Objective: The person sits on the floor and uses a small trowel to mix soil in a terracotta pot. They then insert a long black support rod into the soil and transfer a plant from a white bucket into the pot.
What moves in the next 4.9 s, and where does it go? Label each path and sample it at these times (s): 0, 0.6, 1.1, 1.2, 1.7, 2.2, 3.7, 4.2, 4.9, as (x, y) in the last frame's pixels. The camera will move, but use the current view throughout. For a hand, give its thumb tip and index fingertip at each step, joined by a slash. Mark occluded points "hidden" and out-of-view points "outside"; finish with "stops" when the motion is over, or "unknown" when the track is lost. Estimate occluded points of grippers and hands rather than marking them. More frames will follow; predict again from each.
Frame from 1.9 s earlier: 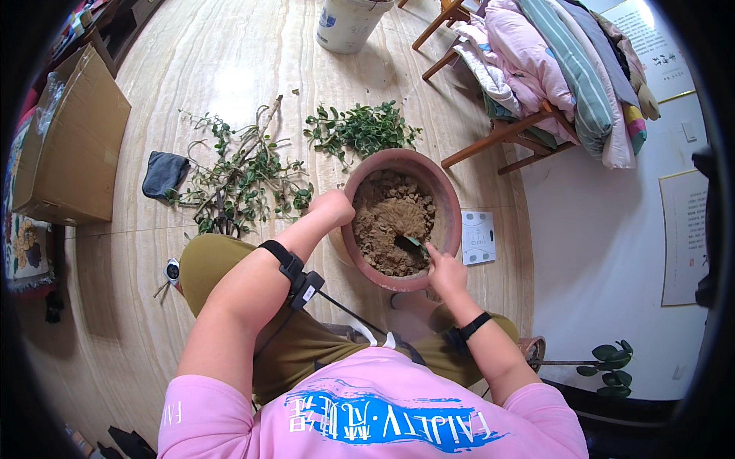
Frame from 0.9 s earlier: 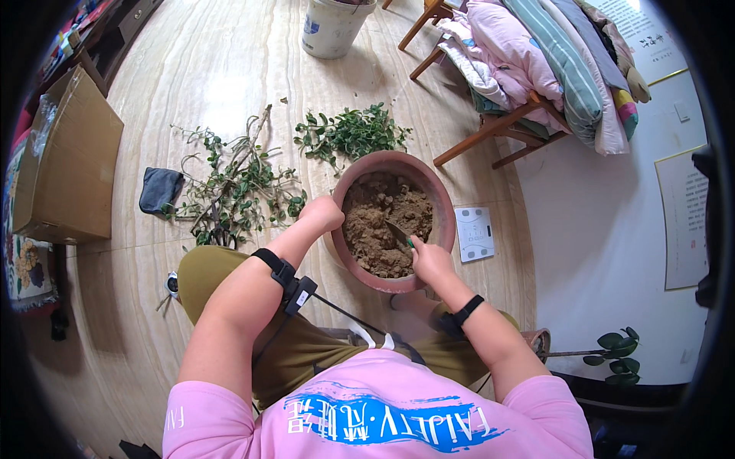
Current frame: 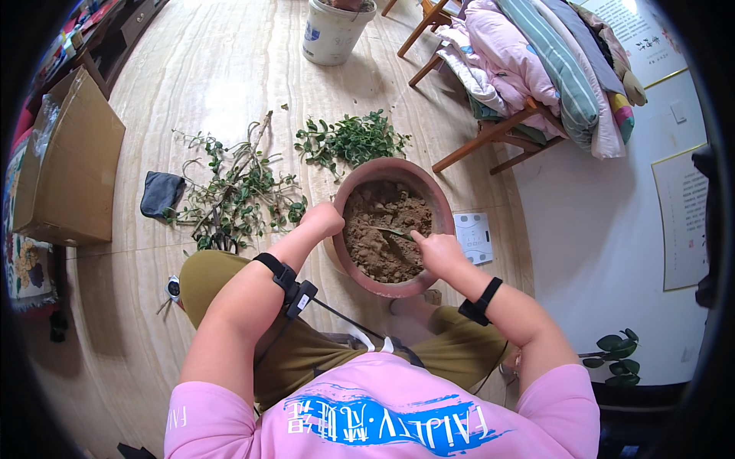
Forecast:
small green trowel with wooden handle: (405, 235) (408, 227) (410, 221) (421, 201) (412, 192) (425, 187) (403, 191) (402, 219) (403, 217)
right hand: (427, 246)/(418, 234) (409, 186)/(410, 186) (436, 227)/(427, 222) (442, 208)/(434, 206) (429, 201)/(421, 193) (440, 198)/(434, 191) (408, 197)/(412, 199) (405, 226)/(416, 230) (411, 203)/(411, 205)

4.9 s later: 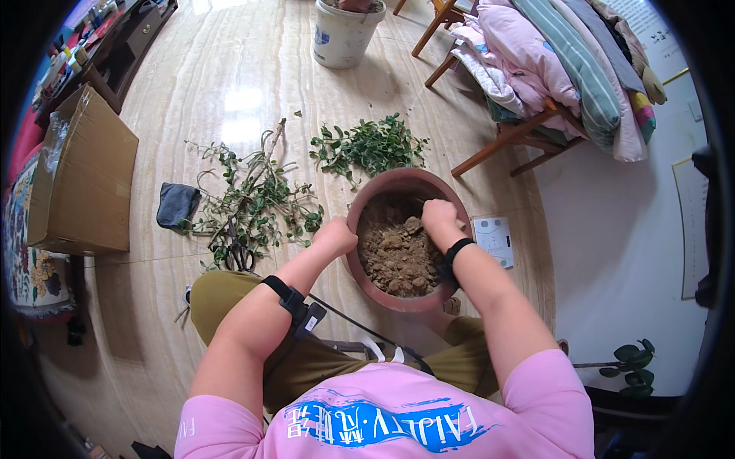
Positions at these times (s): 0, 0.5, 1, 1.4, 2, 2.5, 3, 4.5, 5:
small green trowel with wooden handle: (423, 227) (423, 225) (443, 251) (453, 259) stops
long black support rod: (371, 333) (371, 333) (371, 333) (371, 333) (371, 333) (371, 333) (371, 333) (339, 320) (309, 277)
left hand: (352, 236)/(347, 231) (355, 234)/(348, 229) (328, 165)/(308, 151) (294, 157)/(277, 156) (353, 220)/(332, 211) (293, 144)/(281, 147) (273, 170)/(264, 167) (225, 172)/(228, 171) (233, 173)/(227, 167)
right hand: (431, 212)/(431, 214) (435, 235)/(436, 236) (452, 258)/(452, 259) (457, 243)/(464, 235) (468, 267)/(491, 277) (515, 214)/(552, 215) (324, 331)/(325, 324) (349, 323)/(349, 326) (315, 287)/(316, 282)

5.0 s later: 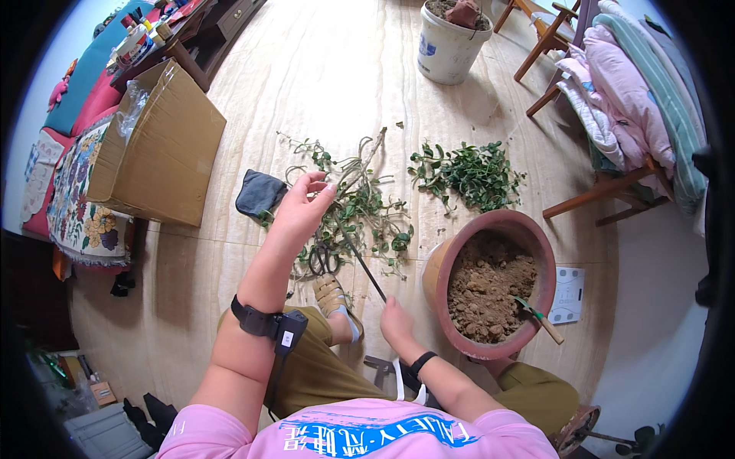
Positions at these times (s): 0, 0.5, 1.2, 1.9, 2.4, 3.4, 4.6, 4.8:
long black support rod: (386, 301) (480, 150) (429, 137) (439, 128) (595, 165) (512, 147) (528, 188) (537, 192)
pile of green leafy cuttings: (469, 173) (469, 173) (469, 173) (469, 173) (469, 173) (454, 157) (398, 136) (406, 135)
left hand: (331, 187)/(324, 178) (362, 234)/(367, 210) (312, 142)/(327, 140) (468, 136)/(471, 132) (584, 181)/(588, 171) (487, 163)/(492, 155) (482, 176)/(488, 175) (500, 180)/(506, 181)
right hand: (387, 308)/(389, 304) (467, 160)/(473, 157) (536, 128)/(524, 131) (413, 141)/(410, 107) (611, 152)/(611, 172) (536, 126)/(537, 150) (561, 210)/(559, 232) (570, 226)/(577, 191)

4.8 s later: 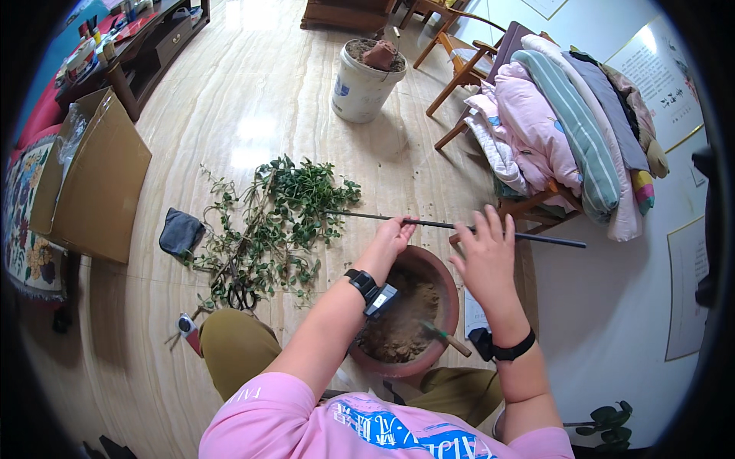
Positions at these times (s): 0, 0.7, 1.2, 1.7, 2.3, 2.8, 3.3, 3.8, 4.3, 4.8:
long black support rod: (436, 224) (462, 236) (410, 231) (337, 220) (407, 254) (319, 272) (246, 273) (382, 286) (334, 293) (328, 272)
pile of green leafy cuttings: (303, 188) (312, 188) (279, 189) (201, 197) (195, 207) stops
bunch of woody leafy branches: (254, 243) (254, 243) (242, 245) (201, 253) (178, 273) (174, 278) (144, 287) (174, 265) (178, 261) (170, 258)
black scissors: (241, 293) (241, 293) (241, 293) (241, 293) (241, 293) (241, 293) (241, 293) (241, 293) (224, 284) (205, 276)
dark gray cloth: (181, 232) (181, 232) (181, 232) (181, 232) (181, 232) (181, 232) (125, 245) (147, 231) stops
left hand: (400, 216)/(406, 216) (432, 219)/(440, 220) (373, 212)/(376, 210) (302, 202)/(306, 200) (379, 246)/(384, 242) (289, 255)/(292, 252) (223, 254)/(224, 250) (344, 263)/(353, 268) (289, 277)/(295, 272) (290, 254)/(300, 251)
right hand: (456, 258)/(462, 228) (506, 255)/(501, 250) (436, 248)/(436, 250) (365, 236)/(362, 239) (453, 261)/(444, 260) (346, 297)/(341, 291) (269, 296)/(265, 295) (453, 315)/(448, 304) (369, 318)/(363, 309) (380, 306)/(374, 294)

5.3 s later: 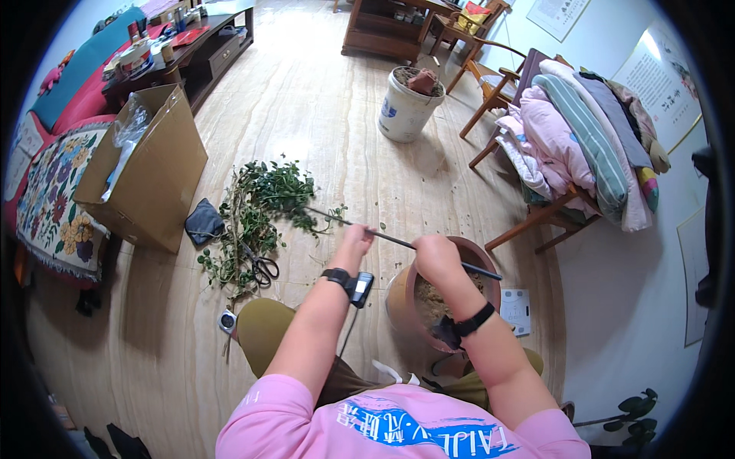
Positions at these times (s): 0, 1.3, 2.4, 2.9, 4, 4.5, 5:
terracotta pot of soil: (440, 294) (441, 291) (447, 194) (447, 166) stops
long black support rod: (393, 240) (359, 183) (338, 202) (318, 220) (414, 216) (477, 268) (443, 265)
pile of green leafy cuttings: (283, 186) (266, 195) stops
left hand: (365, 224)/(364, 223) (326, 193)/(331, 194) (283, 194)/(290, 195) (269, 206)/(273, 208) (349, 204)/(344, 207) (276, 272)/(278, 273) (290, 245)/(290, 245)
right hand: (422, 251)/(419, 253) (442, 335)/(437, 334) (464, 221)/(460, 222) (450, 203)/(447, 207) (458, 257)/(455, 256) (533, 262)/(535, 260) (486, 243)/(490, 240)

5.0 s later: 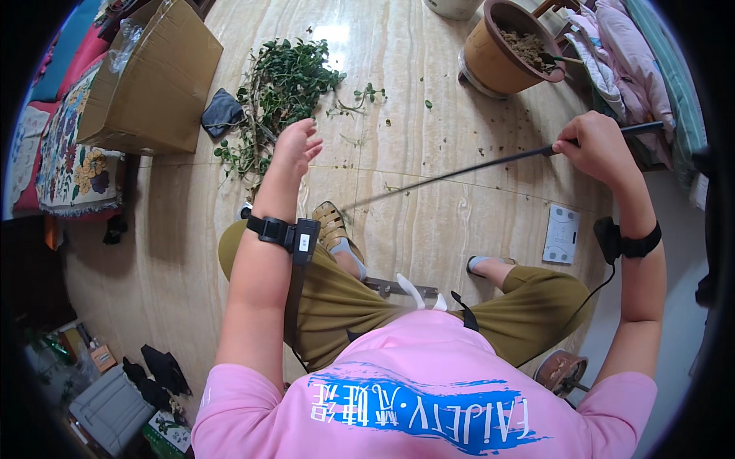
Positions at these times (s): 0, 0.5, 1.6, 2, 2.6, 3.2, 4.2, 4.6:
long black support rod: (505, 160) (506, 167) (408, 131) (468, 138) (423, 115) (412, 84) (498, 46) (584, 81)
left hand: (310, 121)/(312, 122) (338, 142)/(340, 132) (397, 142)/(396, 134) (446, 164)/(448, 157) (402, 146)/(400, 139) (391, 116)/(386, 103) (387, 126)/(384, 120) (373, 44)/(371, 37)
right hand: (564, 144)/(569, 141) (558, 150)/(564, 144) (432, 130)/(431, 124) (475, 138)/(479, 140) (421, 116)/(425, 119) (402, 83)/(407, 86) (497, 44)/(495, 48) (571, 79)/(567, 82)

